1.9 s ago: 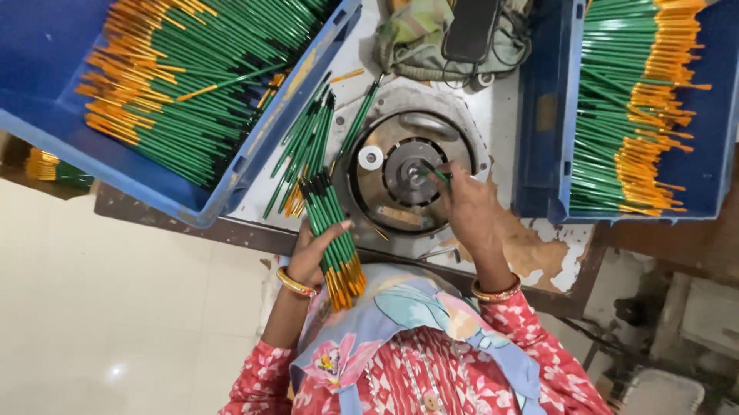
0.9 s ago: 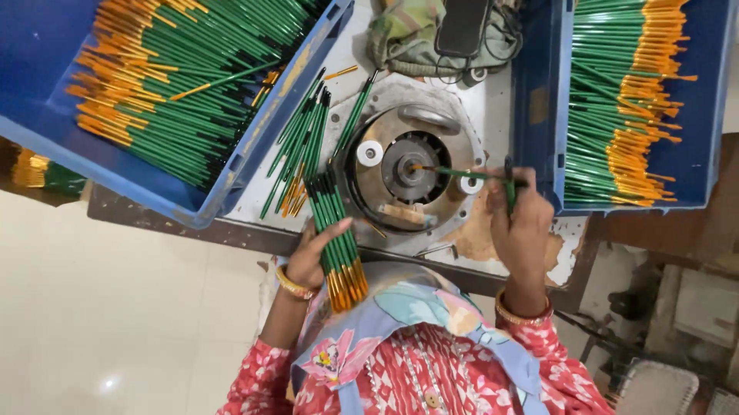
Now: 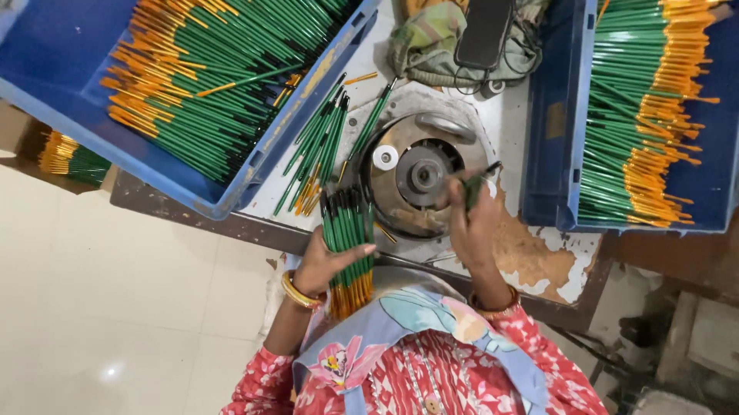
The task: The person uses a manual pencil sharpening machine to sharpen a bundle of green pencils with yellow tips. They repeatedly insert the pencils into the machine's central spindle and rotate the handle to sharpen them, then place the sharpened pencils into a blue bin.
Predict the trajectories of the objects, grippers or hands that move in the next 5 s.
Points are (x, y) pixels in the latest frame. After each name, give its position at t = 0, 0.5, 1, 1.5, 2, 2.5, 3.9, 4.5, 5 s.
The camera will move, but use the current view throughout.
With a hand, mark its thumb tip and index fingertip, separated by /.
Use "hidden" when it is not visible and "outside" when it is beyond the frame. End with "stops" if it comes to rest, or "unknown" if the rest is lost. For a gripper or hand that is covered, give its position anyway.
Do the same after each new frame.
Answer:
small bunch of green brushes with yellow tips: (471, 188) (468, 191) (441, 182) (444, 218) (445, 186) (440, 178) (443, 195) (450, 193) (438, 188)
left hand: (366, 246)/(363, 231) (356, 231)/(352, 214) (354, 231)/(350, 222) (378, 253)/(373, 228) (354, 232)/(347, 219) (356, 233)/(354, 225) (363, 245)/(358, 227) (352, 236)/(349, 223) (345, 230)/(339, 223)
right hand: (445, 186)/(445, 181) (470, 193)/(478, 181) (438, 187)/(444, 174) (433, 219)/(441, 208) (440, 193)/(444, 176) (437, 188)/(444, 170) (436, 197)/(438, 182) (453, 208)/(460, 185) (436, 197)/(442, 180)

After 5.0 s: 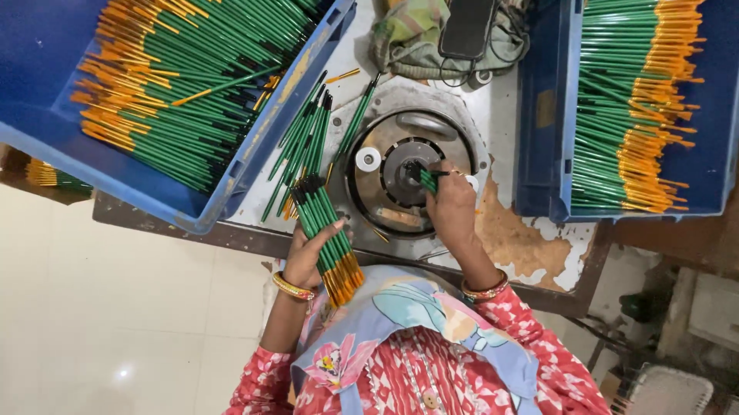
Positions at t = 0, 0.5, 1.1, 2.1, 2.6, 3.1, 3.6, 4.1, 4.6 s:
large bundle of green brushes with yellow tips: (327, 240) (336, 247) (332, 245) (336, 244) (328, 240) (341, 245) (309, 240) (326, 259) (312, 241)
small bunch of green brushes with yellow tips: (428, 179) (454, 210) (434, 182) (447, 184) (428, 178) (459, 206) (424, 196) (448, 205) (433, 181)
left hand: (336, 226)/(330, 219) (359, 242)/(355, 224) (346, 227)/(336, 220) (352, 240)/(347, 220) (343, 229)/(338, 219) (363, 245)/(361, 224) (326, 233)/(320, 221) (351, 264)/(350, 251) (332, 235)/(324, 229)
right hand: (427, 187)/(432, 169) (439, 208)/(447, 203) (430, 190)/(433, 171) (452, 192)/(456, 173) (429, 185)/(434, 167) (436, 204)/(445, 192) (405, 198)/(423, 177) (430, 208)/(431, 199) (436, 190)/(435, 164)

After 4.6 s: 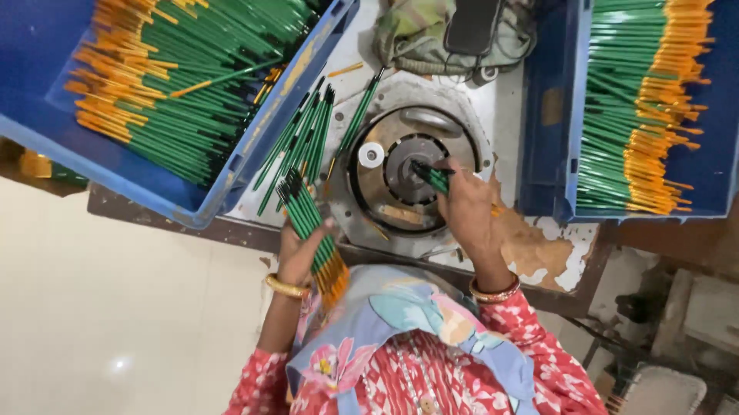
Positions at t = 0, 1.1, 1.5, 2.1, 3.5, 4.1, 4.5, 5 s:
large bundle of green brushes with yellow tips: (313, 236) (330, 238) (328, 238) (357, 244) (348, 251) (330, 240) (333, 247) (332, 241)
small bunch of green brushes with yellow tips: (438, 179) (514, 200) (441, 181) (409, 236) (438, 223) (439, 181) (442, 177) (523, 191)
left hand: (333, 231)/(326, 225) (345, 225)/(341, 212) (344, 222)/(339, 216) (372, 257)/(371, 238) (370, 256)/(367, 232) (344, 232)/(339, 221) (348, 239)/(348, 229) (348, 243)/(343, 221)
right hand: (440, 188)/(440, 161) (484, 185)/(497, 177) (441, 188)/(444, 166) (406, 238)/(417, 222) (423, 230)/(431, 211) (440, 196)/(443, 170) (435, 187)/(443, 167) (483, 188)/(501, 184)

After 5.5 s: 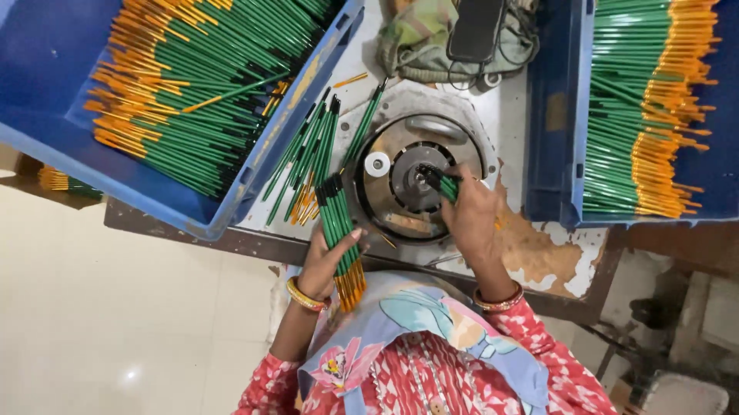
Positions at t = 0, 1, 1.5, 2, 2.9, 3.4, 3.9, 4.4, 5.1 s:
large bundle of green brushes with yellow tips: (339, 241) (348, 245) (342, 239) (371, 248) (326, 234) (325, 235) (128, 3) (194, 103) (182, 91)
small bunch of green brushes with yellow tips: (446, 186) (462, 187) (445, 180) (423, 241) (440, 180) (570, 167) (628, 117) (645, 145) (642, 154)
left hand: (357, 229)/(352, 217) (363, 244)/(361, 228) (351, 226)/(349, 217) (389, 265)/(387, 244) (346, 223)/(348, 211) (342, 225)/(337, 205) (167, 50)/(132, 17) (200, 106)/(217, 65) (231, 77)/(226, 67)
right hand: (442, 196)/(447, 170) (460, 196)/(472, 173) (439, 189)/(448, 167) (417, 246)/(423, 226) (436, 189)/(449, 164) (558, 175)/(585, 144) (617, 125)/(624, 112) (629, 145)/(631, 145) (628, 151)/(628, 153)

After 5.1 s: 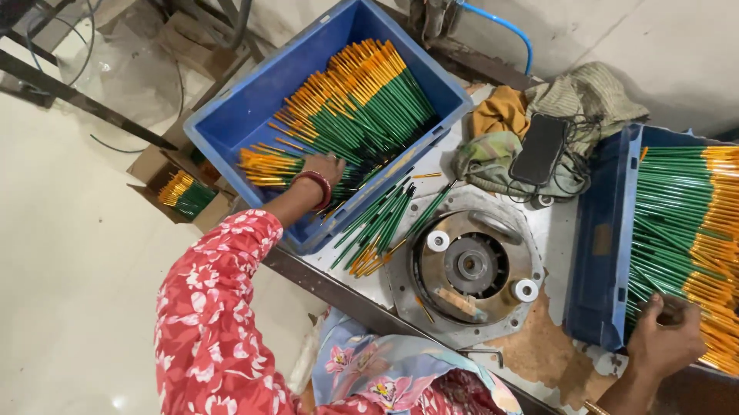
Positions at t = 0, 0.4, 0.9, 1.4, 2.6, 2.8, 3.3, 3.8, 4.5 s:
large bundle of green brushes with yellow tips: (298, 171) (285, 161) (319, 153) (300, 175) (395, 319) (395, 327) (399, 330) (401, 332) (328, 250)
left hand: (334, 170)/(332, 163) (321, 177)/(326, 164) (337, 167)/(335, 133) (324, 166)/(303, 149) (402, 289)/(407, 265) (408, 303)/(412, 279) (414, 309)/(420, 284) (421, 320)/(425, 292) (308, 197)/(321, 183)
right hand: (656, 308)/(656, 310) (653, 309)/(655, 312) (650, 306)/(652, 309) (643, 307)/(645, 309) (473, 269)/(484, 244) (412, 265)/(410, 237) (415, 286)/(409, 268) (433, 294)/(414, 270) (418, 241)/(423, 228)

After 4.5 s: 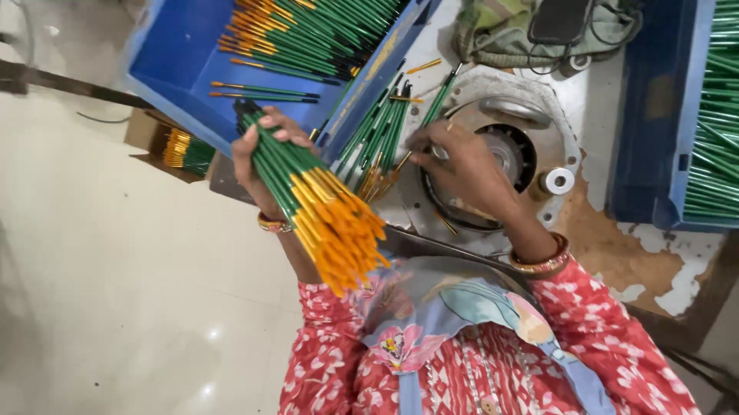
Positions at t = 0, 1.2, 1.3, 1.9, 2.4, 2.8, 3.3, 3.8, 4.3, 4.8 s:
large bundle of green brushes with yellow tips: (306, 194) (319, 184) (294, 192) (409, 248) (374, 240) (378, 253) (386, 260) (423, 262) (391, 259) (391, 259)
single green brush with yellow tip: hidden (356, 140) (385, 125) (406, 139) stops
single green brush with yellow tip: hidden hidden hidden hidden (564, 172) (530, 192) (508, 181) (465, 239) (512, 181) (507, 183)
left hand: (260, 136)/(273, 112) (254, 148)/(261, 130) (229, 164)/(235, 147) (422, 235)/(420, 202) (380, 215)/(384, 198) (384, 230)/(385, 211) (396, 239)/(394, 213) (446, 269)/(441, 221) (401, 237)/(397, 210) (402, 241)/(395, 207)
right hand: (413, 157)/(416, 139) (411, 157)/(407, 134) (446, 133)/(449, 122) (418, 216)/(429, 189) (598, 173)/(590, 174) (539, 193)/(542, 189) (502, 179)/(510, 178) (473, 240)/(487, 235) (512, 188)/(522, 181) (502, 185)/(510, 177)

